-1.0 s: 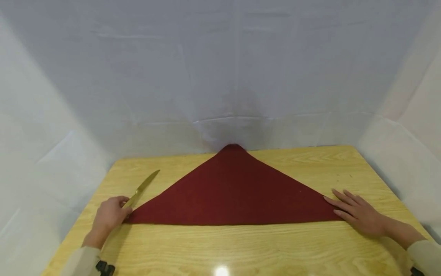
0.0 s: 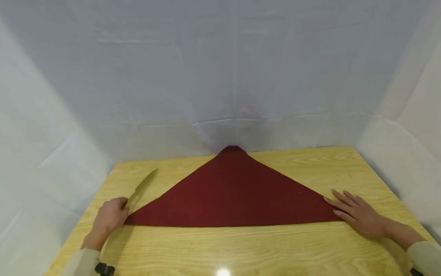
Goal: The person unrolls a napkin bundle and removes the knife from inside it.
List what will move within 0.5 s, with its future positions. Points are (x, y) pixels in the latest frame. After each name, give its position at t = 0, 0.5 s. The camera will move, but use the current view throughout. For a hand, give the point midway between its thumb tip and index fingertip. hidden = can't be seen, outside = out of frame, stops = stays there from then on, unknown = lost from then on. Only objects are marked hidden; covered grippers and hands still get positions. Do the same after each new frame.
gold table knife: (139, 190) (148, 178)
left hand: (126, 205) (137, 190)

